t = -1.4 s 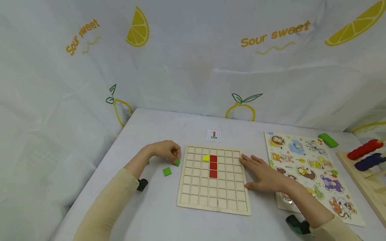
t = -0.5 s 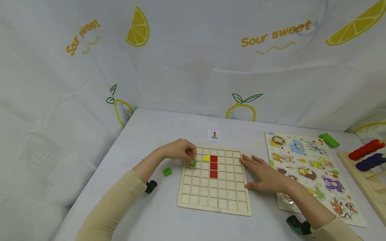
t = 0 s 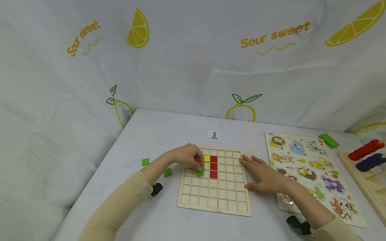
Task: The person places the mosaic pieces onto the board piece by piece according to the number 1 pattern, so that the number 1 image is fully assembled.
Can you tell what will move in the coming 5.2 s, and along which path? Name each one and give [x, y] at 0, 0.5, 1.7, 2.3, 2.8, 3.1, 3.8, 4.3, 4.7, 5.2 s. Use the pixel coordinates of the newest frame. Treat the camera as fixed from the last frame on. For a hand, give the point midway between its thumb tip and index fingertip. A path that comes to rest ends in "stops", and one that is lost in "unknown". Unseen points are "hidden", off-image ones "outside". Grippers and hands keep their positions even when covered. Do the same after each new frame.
green square mosaic tile: [200, 171] [205, 179] stops
left hand: [206, 171] [210, 177] [210, 180] [210, 180] [209, 179] [206, 174] [178, 165] [173, 172] stops

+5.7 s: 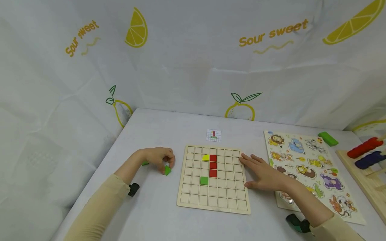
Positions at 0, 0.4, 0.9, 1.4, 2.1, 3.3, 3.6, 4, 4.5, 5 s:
green square mosaic tile: [167, 170] [168, 169] [173, 168] [189, 170] [208, 176] [213, 182] stops
left hand: [171, 172] [172, 170] [178, 168] [194, 170] [214, 175] [219, 182] [218, 182] [218, 182] [207, 163] [181, 149]

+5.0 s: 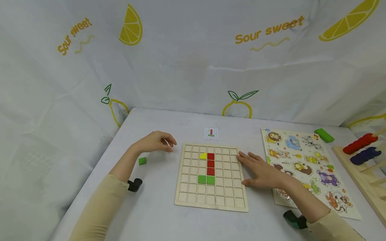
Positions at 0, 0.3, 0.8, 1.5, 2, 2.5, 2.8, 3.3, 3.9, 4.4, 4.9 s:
green square mosaic tile: [142, 161] [142, 161] [142, 161] [142, 161] [143, 160] [145, 160] [146, 159] [156, 158] [182, 161] [208, 173] [221, 180]
left hand: [178, 148] [169, 146] [157, 150] [147, 160] [147, 162] [147, 162] [148, 161] [159, 159] [187, 163] [213, 173] [228, 180]

